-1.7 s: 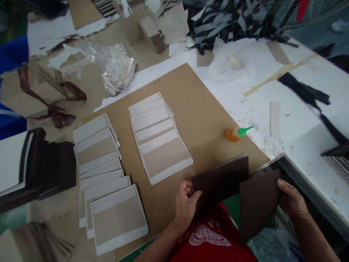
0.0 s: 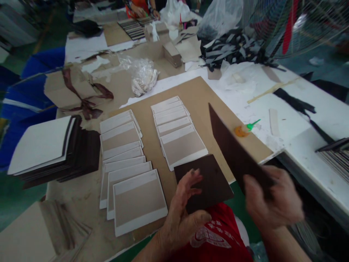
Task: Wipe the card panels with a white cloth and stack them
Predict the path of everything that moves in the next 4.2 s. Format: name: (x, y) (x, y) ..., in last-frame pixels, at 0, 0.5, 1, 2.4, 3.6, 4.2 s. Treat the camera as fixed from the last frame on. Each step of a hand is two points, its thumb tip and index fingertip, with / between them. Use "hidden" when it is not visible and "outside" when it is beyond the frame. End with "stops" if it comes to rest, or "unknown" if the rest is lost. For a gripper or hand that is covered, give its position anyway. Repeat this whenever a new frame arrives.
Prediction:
brown-backed card panel: (216, 179) (170, 168) (205, 193) (202, 183) hidden hidden
brown-backed card panel: (184, 147) (184, 147) (184, 147) (180, 142) (203, 187) (202, 186)
left hand: (202, 212)/(191, 175) (156, 183)/(161, 177) (179, 187)/(178, 180) (171, 165)/(164, 161) (179, 186)/(176, 177) (181, 186)/(175, 177)

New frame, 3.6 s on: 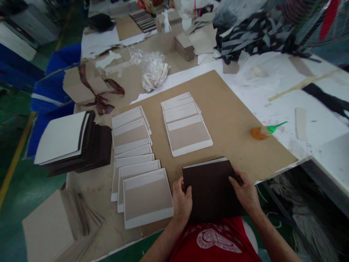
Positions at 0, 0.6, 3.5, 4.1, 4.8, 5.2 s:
brown-backed card panel: (189, 135) (189, 135) hidden hidden hidden (194, 181)

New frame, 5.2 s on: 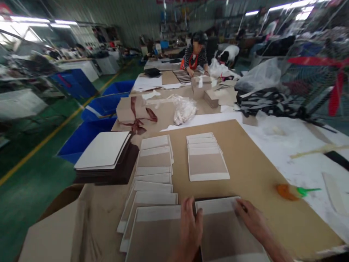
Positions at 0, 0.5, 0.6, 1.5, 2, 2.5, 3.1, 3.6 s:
brown-backed card panel: (227, 231) (232, 219) (232, 219) (232, 219) (232, 219) hidden hidden hidden
brown-backed card panel: (208, 162) (209, 160) (209, 161) (175, 177) (232, 235) (231, 228) (231, 221) (231, 221)
left hand: (196, 208)/(192, 197) (195, 180)/(193, 170) (195, 180)/(193, 170) (167, 179)/(160, 174) (204, 235)/(199, 219) (200, 215)/(191, 200) (198, 178)/(191, 167) (190, 166)/(188, 166)
right hand: (237, 203)/(235, 201) (225, 170)/(228, 170) (226, 168)/(229, 168) (211, 189)/(216, 170) (253, 228)/(253, 219) (247, 207)/(249, 201) (223, 159)/(225, 159) (230, 164)/(230, 160)

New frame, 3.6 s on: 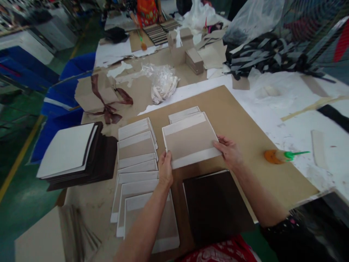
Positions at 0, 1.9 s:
brown-backed card panel: (191, 140) (220, 200)
brown-backed card panel: (184, 115) (162, 135)
left hand: (171, 152)/(171, 151) (173, 145)/(166, 140)
right hand: (214, 143)/(215, 138) (169, 171)/(165, 160)

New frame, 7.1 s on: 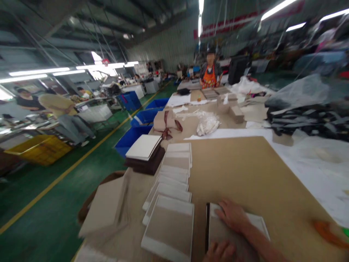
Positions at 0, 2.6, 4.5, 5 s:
brown-backed card panel: (238, 234) (233, 256) hidden hidden
brown-backed card panel: (169, 228) (165, 231) hidden (227, 240)
brown-backed card panel: (170, 194) hidden hidden (170, 208)
left hand: outside/(238, 252) (144, 240)/(149, 229) (176, 170)/(175, 161) (160, 194)/(157, 184)
right hand: (218, 213)/(218, 208) (219, 253)/(222, 238) (179, 167)/(181, 161) (182, 200)/(185, 190)

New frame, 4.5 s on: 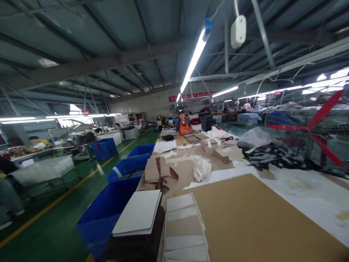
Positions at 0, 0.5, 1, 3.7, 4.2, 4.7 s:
brown-backed card panel: hidden (189, 250) (189, 250) hidden outside outside
left hand: (196, 232)/(189, 217) outside outside unknown
right hand: (204, 224)/(202, 215) outside outside unknown

